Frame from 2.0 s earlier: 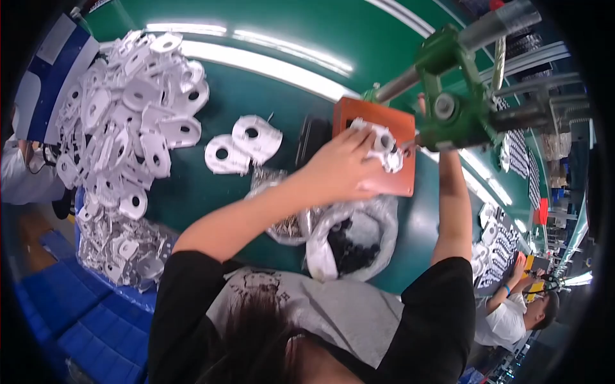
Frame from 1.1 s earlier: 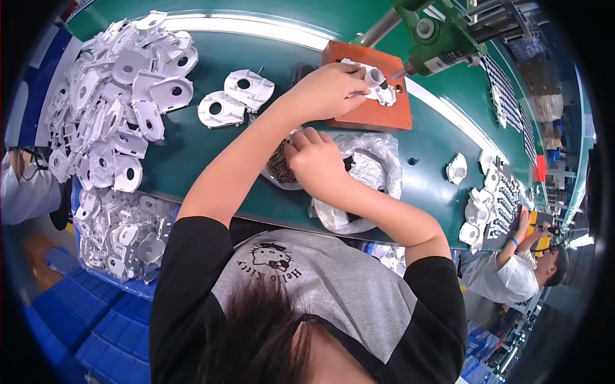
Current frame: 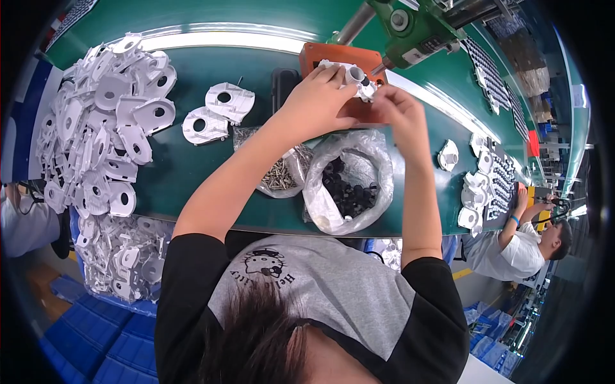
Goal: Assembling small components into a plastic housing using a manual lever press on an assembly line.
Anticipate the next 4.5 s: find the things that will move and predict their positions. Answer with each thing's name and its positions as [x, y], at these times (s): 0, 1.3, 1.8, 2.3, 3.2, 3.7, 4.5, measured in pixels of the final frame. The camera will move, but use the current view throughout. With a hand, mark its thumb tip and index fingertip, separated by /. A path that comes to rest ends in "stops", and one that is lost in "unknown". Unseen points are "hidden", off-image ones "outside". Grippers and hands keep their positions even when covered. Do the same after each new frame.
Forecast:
white plastic housing assembly: [352, 79] [351, 81] [345, 82] [350, 81] [349, 77] [310, 49] [305, 19]
small metal pin: [375, 91] [368, 79] [365, 77] hidden hidden hidden hidden
left hand: [351, 122]/[350, 87] [348, 122]/[350, 89] [348, 128]/[352, 96] [346, 128]/[350, 94] [334, 84]/[338, 61] [290, 28]/[286, 30] [306, 22]/[296, 22]
right hand: [375, 99]/[372, 96] [370, 78]/[371, 70] [494, 10]/outside unknown

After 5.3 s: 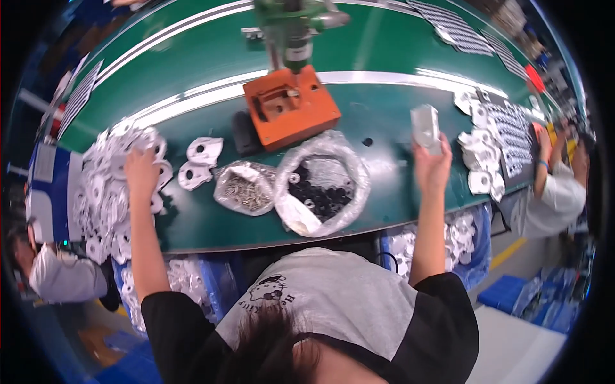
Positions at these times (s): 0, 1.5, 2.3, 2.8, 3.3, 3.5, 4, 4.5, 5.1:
white housing half with collar: [426, 129] [315, 160] [299, 172] [303, 165] [320, 157] [312, 165] [294, 165] [284, 100] [287, 98]
flat white housing half with hole: [144, 144] [287, 165] [284, 166] [287, 165] [291, 164] [298, 167] [282, 170] [282, 109] [288, 107]
left hand: [154, 165]/[150, 156] [294, 195]/[288, 167] [289, 179]/[277, 158] [290, 180]/[279, 161] [284, 187]/[285, 164] [284, 193]/[288, 165] [276, 173]/[267, 162] [267, 87]/[259, 89] [271, 96]/[266, 84]
right hand: [445, 143]/[437, 130] [328, 150]/[289, 161] [307, 172]/[287, 187] [319, 160]/[300, 181] [336, 148]/[324, 168] [324, 156]/[314, 178] [323, 157]/[308, 184] [360, 146]/[363, 135] [363, 147]/[362, 138]

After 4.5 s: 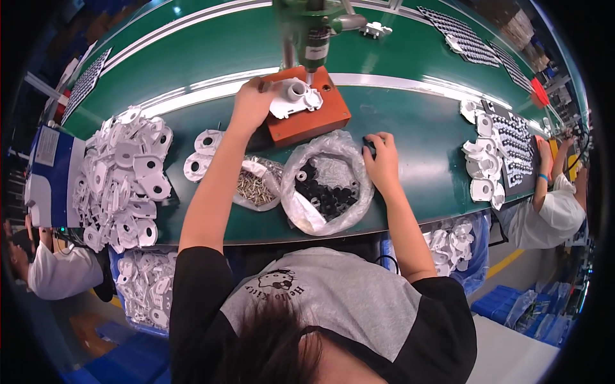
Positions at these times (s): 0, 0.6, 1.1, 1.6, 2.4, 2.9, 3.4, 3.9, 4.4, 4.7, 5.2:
white housing half with collar: [294, 97] [300, 94] [299, 92] [291, 94] [279, 98] [276, 100] [274, 100] [275, 99] [277, 98] [273, 98] [276, 92]
flat white housing half with hole: [291, 106] [299, 102] [304, 100] [294, 102] [284, 106] [280, 108] [278, 108] [281, 107] [282, 107] [278, 107] [282, 100]
small black plastic roller: [369, 144] [369, 144] [372, 143] [312, 92] stops
small metal pin: hidden hidden hidden hidden hidden hidden [263, 172] [310, 89] stops
left hand: [278, 83]/[269, 84] [281, 92]/[277, 80] [311, 133]/[296, 103] [311, 134]/[299, 103] [293, 119]/[290, 107] [287, 114]/[288, 108] [287, 118]/[287, 110] [303, 133]/[288, 108] [303, 134]/[289, 107] [300, 135]/[286, 109] [299, 139]/[288, 115]
right hand: [366, 147]/[369, 137] [368, 148]/[367, 139] [372, 145]/[372, 138] [317, 88]/[320, 88] [318, 89]/[326, 84] [266, 185]/[259, 179] [276, 175]/[276, 170] [323, 82]/[327, 88] [315, 84]/[323, 84] [320, 78]/[322, 77] outside

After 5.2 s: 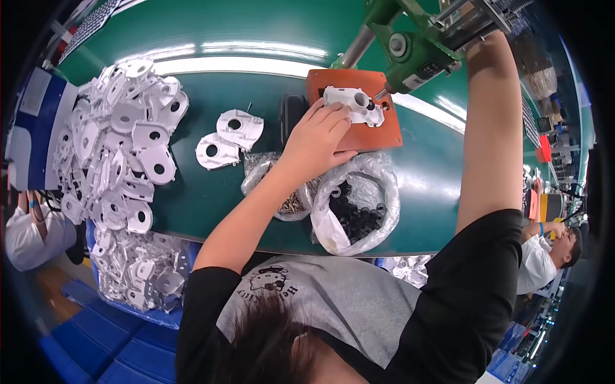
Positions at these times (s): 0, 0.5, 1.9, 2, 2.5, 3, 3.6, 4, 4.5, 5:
white housing half with collar: [355, 105] [367, 106] [391, 123] [352, 85] [361, 80] stops
flat white housing half with hole: [356, 115] [365, 116] [382, 128] [347, 90] [359, 82] stops
white housing half with collar: hidden hidden [482, 199] [480, 198] [477, 201] [437, 186] [443, 193] [382, 186] [364, 194] [352, 192]
flat white housing half with hole: hidden hidden hidden hidden [154, 147] [158, 152] [234, 154] [348, 184] [351, 194] [348, 203]
press lever with red grip: hidden [514, 95] hidden hidden outside hidden hidden hidden hidden hidden
small black plastic roller: [371, 106] [371, 106] [356, 94] hidden hidden hidden hidden hidden hidden hidden
left hand: [345, 151]/[342, 123] [349, 150]/[347, 121] [310, 73]/[301, 64] [292, 52]/[286, 48] [231, 108]/[214, 82] [149, 142]/[137, 138] [200, 147]/[213, 139] [324, 205]/[328, 191] [339, 219]/[335, 215] [337, 226]/[329, 223]
right hand: [467, 9]/[461, 6] [571, 194]/[565, 180] [467, 205]/[480, 192] [471, 207]/[478, 198] [477, 199]/[481, 195] [431, 187]/[439, 173] [437, 200]/[449, 179] [384, 198]/[391, 159] [365, 200]/[350, 182] [358, 186]/[333, 184]

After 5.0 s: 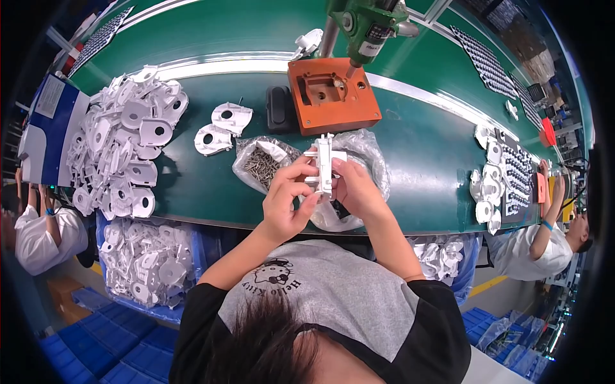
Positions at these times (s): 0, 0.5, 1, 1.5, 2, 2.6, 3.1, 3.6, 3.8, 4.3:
white housing half with collar: [332, 163] [336, 167] [338, 175] [324, 172] [319, 175] [323, 163] [332, 83] [339, 88] [337, 89] [334, 86]
flat white housing half with hole: [321, 165] [327, 168] [326, 174] [315, 171] [311, 176] [312, 166] [332, 93] stops
small black plastic roller: hidden hidden hidden hidden hidden hidden hidden hidden [327, 158] [350, 81]
left hand: [317, 192]/[308, 190] [318, 191]/[310, 189] [320, 200]/[311, 198] [329, 207]/[304, 192] [320, 203]/[299, 195] [304, 150]/[300, 149] [326, 100]/[323, 85] [330, 104]/[324, 95] [334, 116]/[329, 90] [339, 123]/[328, 91]
right hand: [336, 156]/[314, 159] [342, 153]/[319, 157] [339, 160]/[313, 161] [331, 161]/[306, 169] [326, 170]/[308, 175] [343, 150]/[335, 147] [340, 78]/[346, 83] [322, 169]/[326, 160] [329, 160]/[329, 150] [353, 81]/[356, 77]

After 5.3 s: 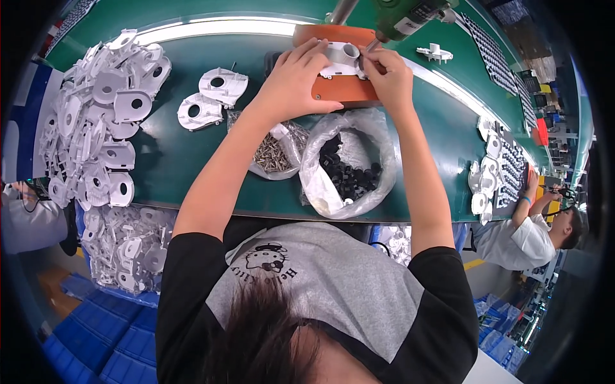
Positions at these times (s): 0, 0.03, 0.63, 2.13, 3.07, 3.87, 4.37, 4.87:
press lever with red grip: hidden hidden hidden hidden hidden hidden [479, 84] [525, 68]
right hand: [368, 58]/[368, 54] [366, 60]/[366, 55] [364, 74]/[364, 65] [375, 54]/[375, 51] [365, 85]/[365, 66] unknown

